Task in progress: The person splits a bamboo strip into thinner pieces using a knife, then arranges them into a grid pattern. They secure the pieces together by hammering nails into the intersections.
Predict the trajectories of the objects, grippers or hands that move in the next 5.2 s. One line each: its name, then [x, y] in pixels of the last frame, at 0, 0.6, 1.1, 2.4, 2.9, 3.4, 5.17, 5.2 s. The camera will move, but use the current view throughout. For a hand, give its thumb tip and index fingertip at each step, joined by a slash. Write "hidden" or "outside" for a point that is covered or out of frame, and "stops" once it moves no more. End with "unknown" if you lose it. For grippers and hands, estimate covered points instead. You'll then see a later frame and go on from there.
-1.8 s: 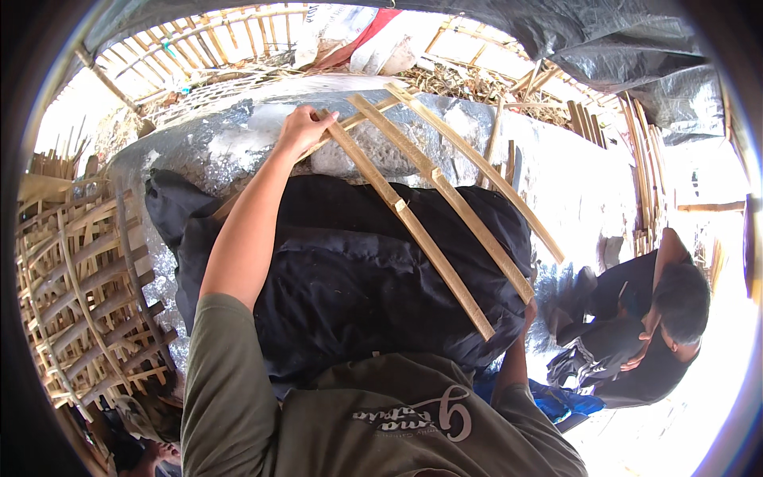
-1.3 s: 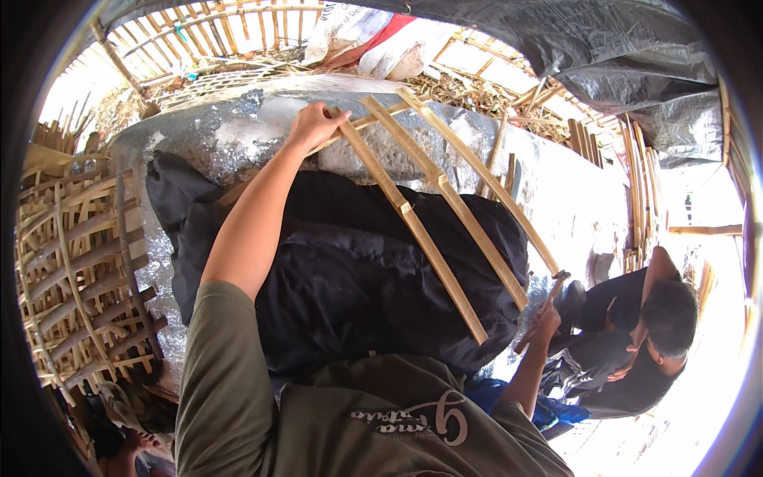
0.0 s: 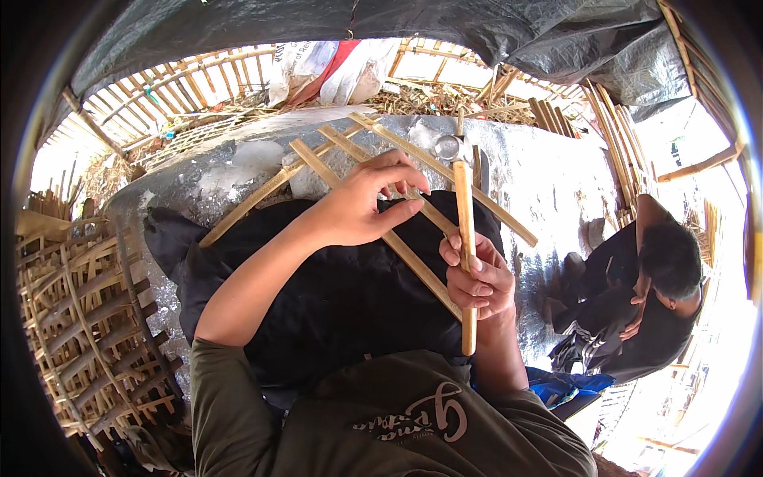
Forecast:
hammer with wooden handle: [464, 233] [452, 232] [468, 222] [452, 228] [452, 228] [458, 230] [412, 284] [412, 285]
left hand: [417, 203]/[423, 190] [429, 234]/[430, 236] [425, 218]/[420, 215] [409, 246]/[419, 234] [390, 208]/[404, 197] [302, 144]/[299, 140] [308, 150]/[307, 147] [307, 150]/[306, 147]
right hand: [477, 259]/[459, 244] [460, 263]/[441, 244] [464, 238]/[456, 226] [433, 247]/[440, 231] [445, 227]/[441, 229] [445, 241]/[449, 243] [426, 282]/[406, 258] [427, 282]/[406, 258]

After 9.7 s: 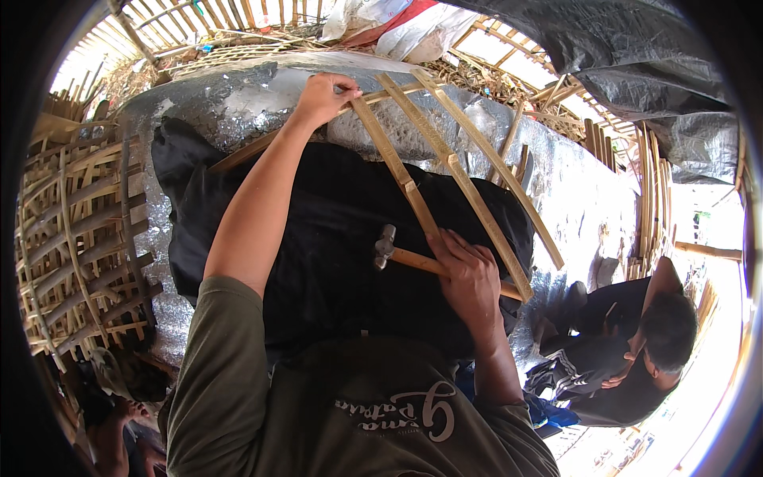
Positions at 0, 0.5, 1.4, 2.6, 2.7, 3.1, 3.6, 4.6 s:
hammer with wooden handle: [432, 266] [435, 264] [460, 227] [399, 97] stops
right hand: [450, 263]/[434, 236] [453, 265]/[436, 235] [450, 236]/[460, 211] [403, 117]/[410, 103] [402, 117]/[409, 102] [397, 118]/[405, 104] [394, 119]/[404, 106] [392, 124]/[402, 111]

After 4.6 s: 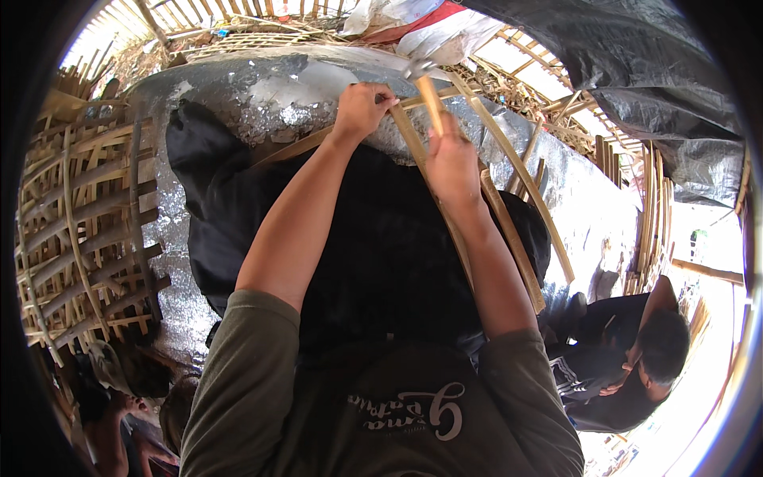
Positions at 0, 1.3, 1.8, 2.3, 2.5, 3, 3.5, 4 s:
hammer with wooden handle: [435, 111] [470, 207] [457, 217] [447, 232] stops
left hand: [394, 103]/[389, 100] [394, 102]/[390, 99] [390, 103]/[389, 97] [388, 84]/[353, 79] [396, 93]/[357, 83] [398, 86]/[370, 89] [398, 87]/[380, 95] [393, 87]/[383, 83]
right hand: [428, 133]/[437, 121] [442, 232]/[480, 213] [441, 238]/[469, 223] [443, 239]/[461, 227] [443, 239]/[460, 228] [446, 240]/[460, 229] stops

